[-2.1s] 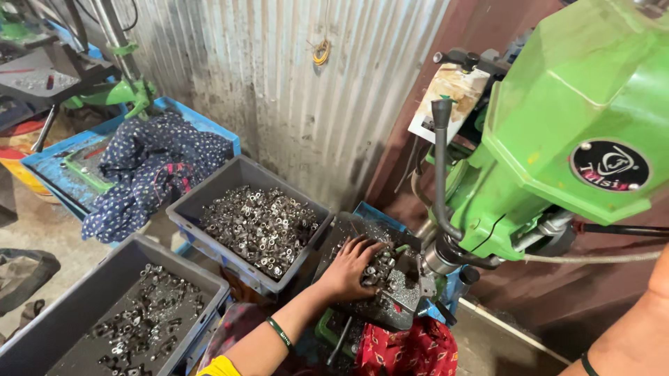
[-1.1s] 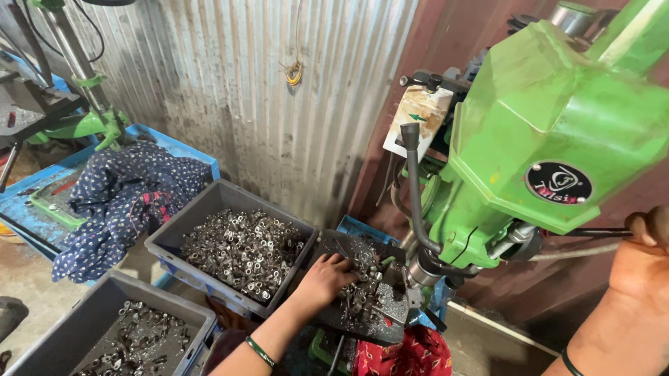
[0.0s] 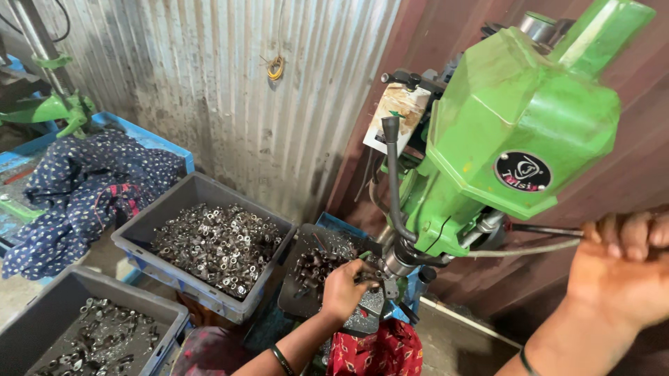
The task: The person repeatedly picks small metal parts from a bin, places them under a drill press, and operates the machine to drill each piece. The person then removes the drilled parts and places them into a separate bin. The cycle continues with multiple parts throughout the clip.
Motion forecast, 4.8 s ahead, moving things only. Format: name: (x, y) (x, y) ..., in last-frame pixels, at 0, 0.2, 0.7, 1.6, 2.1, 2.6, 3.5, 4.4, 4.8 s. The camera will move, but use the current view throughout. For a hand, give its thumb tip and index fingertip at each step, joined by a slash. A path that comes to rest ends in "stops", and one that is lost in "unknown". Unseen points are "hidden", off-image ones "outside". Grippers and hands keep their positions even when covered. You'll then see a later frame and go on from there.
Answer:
black drill press feed lever: (575, 232) (548, 288) (540, 294) (587, 219) (559, 281) (548, 297) (577, 228) (579, 230) (543, 292)
left hand: (375, 284)/(369, 274) (373, 283)/(367, 271) (370, 285)/(366, 274) (366, 287)/(362, 279) (369, 278)/(369, 272) (371, 278)/(370, 270) (312, 252)/(311, 244) (374, 281)/(373, 273) (371, 281)/(371, 273)
right hand: outside/(644, 262) (639, 343)/(598, 348) (589, 342)/(579, 358) outside/(660, 225) (625, 324)/(609, 335) (571, 311)/(571, 334) (640, 236)/(637, 257) (666, 233)/(646, 258) (607, 340)/(591, 349)

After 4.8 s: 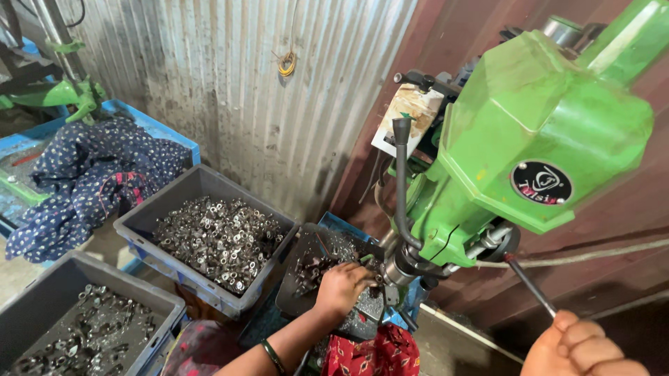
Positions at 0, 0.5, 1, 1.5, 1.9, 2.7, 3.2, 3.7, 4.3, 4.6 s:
black drill press feed lever: (548, 307) (555, 313) (600, 243) (596, 242) (566, 298) (588, 267) (590, 252) (593, 254) (590, 255) (565, 297)
small metal part with ring ends: hidden hidden hidden hidden hidden hidden hidden (339, 266) (372, 279) (373, 281)
left hand: (371, 284)/(372, 276) (370, 286)/(372, 280) (367, 281)/(362, 277) (369, 291)/(366, 282) (371, 284)/(371, 276) (359, 280)/(359, 274) (344, 284)/(340, 275) (340, 273)/(342, 259) (378, 291)/(375, 278) (377, 292)/(371, 276)
right hand: (613, 362)/(596, 370) (616, 365)/(590, 375) outside outside/(663, 274) (625, 336)/(610, 350) (664, 294)/(644, 313) outside/(653, 292) outside/(658, 297) outside/(658, 294) (639, 345)/(608, 351)

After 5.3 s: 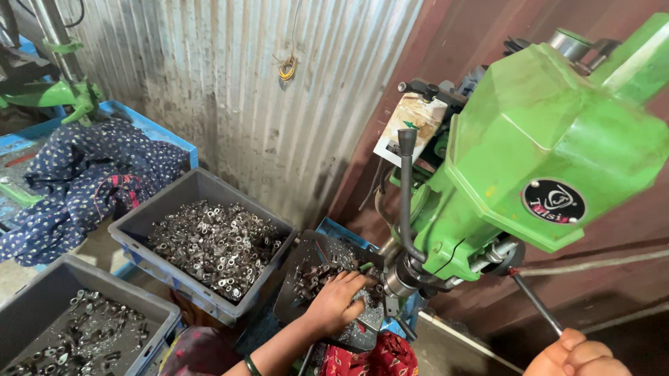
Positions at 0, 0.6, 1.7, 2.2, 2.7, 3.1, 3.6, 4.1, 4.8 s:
black drill press feed lever: (550, 320) (596, 255) (547, 320) (587, 282) (593, 255) (592, 254) (590, 254) (590, 253) (545, 319)
small metal part with ring ends: hidden hidden hidden hidden (352, 274) (349, 273) (371, 289) stops
left hand: (362, 303)/(368, 285) (362, 295)/(361, 287) (369, 292)/(370, 282) (366, 290)/(363, 281) (353, 283)/(355, 265) (356, 273)/(354, 265) (369, 298)/(368, 282) stops
right hand: (590, 366)/outside outside/(665, 285) (578, 351)/(578, 366) (659, 310)/(637, 331) outside/(657, 289) outside/(656, 292) outside/(661, 279) outside/(660, 278) (592, 371)/outside

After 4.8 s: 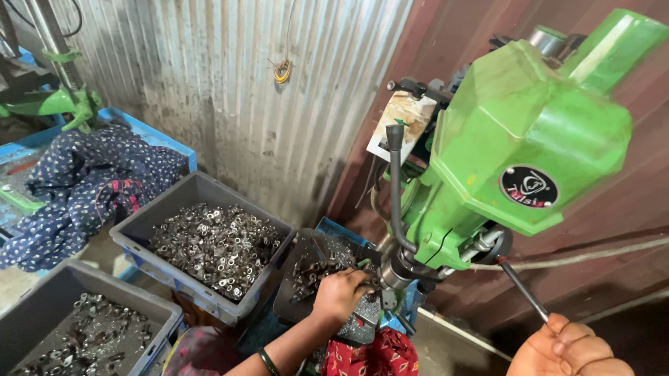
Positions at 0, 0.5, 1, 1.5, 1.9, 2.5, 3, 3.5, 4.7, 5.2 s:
black drill press feed lever: (539, 309) (578, 277) (581, 256) (573, 276) (546, 305) (567, 295) (585, 250) (583, 250) (549, 302) (539, 310)
small metal part with ring ends: hidden hidden hidden hidden hidden hidden hidden (346, 249) (368, 284) (370, 287)
left hand: (371, 290)/(368, 278) (367, 287)/(362, 284) (362, 293)/(360, 283) (368, 290)/(367, 280) (370, 284)/(370, 275) (368, 293)/(366, 282) (336, 258)/(335, 246) (353, 256)/(352, 247) (369, 294)/(363, 276) (369, 298)/(364, 277)
right hand: (586, 357)/(574, 369) (667, 316)/(632, 320) outside/(645, 290) (649, 311)/(620, 320) (567, 329)/(569, 346) (622, 335)/(610, 341) (657, 258)/(640, 288) outside/(649, 277) (636, 360)/(597, 358) (588, 365)/outside

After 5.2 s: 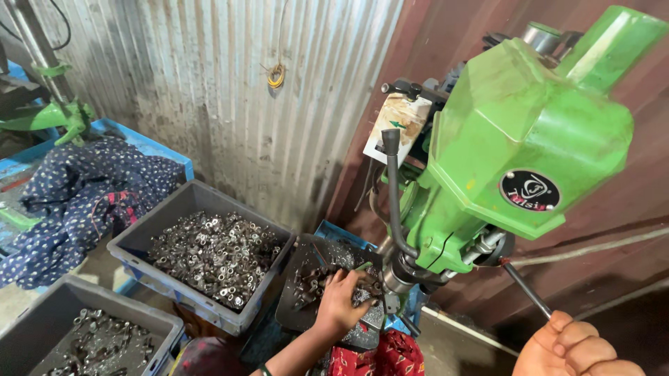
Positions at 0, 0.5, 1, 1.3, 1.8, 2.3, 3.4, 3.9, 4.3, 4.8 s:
black drill press feed lever: (544, 307) (586, 230) (581, 238) (541, 309) (539, 308) (579, 251) (576, 254) (536, 309) (544, 308) (580, 237)
left hand: (372, 301)/(366, 280) (370, 284)/(362, 291) (368, 297)/(366, 285) (368, 291)/(367, 276) (358, 286)/(359, 273) (326, 255)/(319, 237) (373, 299)/(368, 285) (372, 296)/(362, 281) (368, 303)/(364, 287) (370, 277)/(361, 291)
right hand: (594, 361)/(583, 374) outside/(661, 242) outside/(661, 259) (605, 359)/(588, 366) (579, 362)/(580, 374) (663, 253)/(651, 290) outside/(652, 293) (585, 375)/outside (609, 373)/outside outside/(659, 257)

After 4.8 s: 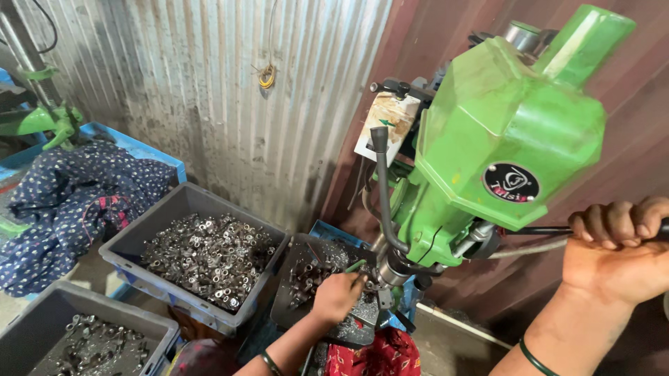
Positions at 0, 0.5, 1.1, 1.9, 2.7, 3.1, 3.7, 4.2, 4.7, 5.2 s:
black drill press feed lever: (568, 230) (563, 233) (529, 302) (556, 271) (563, 232) (563, 234) (560, 232) (521, 301) (531, 297) (570, 233)
small metal part with ring ends: hidden hidden hidden hidden (323, 266) (355, 283) (364, 285) (360, 285) stops
left hand: (365, 275)/(356, 289) (363, 296)/(359, 285) (355, 288)/(361, 278) (354, 290)/(360, 283) (312, 274)/(322, 259) (360, 292)/(348, 282) (362, 292)/(354, 284) (364, 289)/(356, 278) (335, 286)/(347, 270) (349, 285)/(347, 285)
right hand: outside/(642, 247) outside/(633, 250) (617, 372)/(569, 365) (663, 303)/(610, 306) outside/(618, 246) outside/(620, 250) outside/(616, 249) outside/(549, 359) (637, 372)/(571, 349) outside/(629, 247)

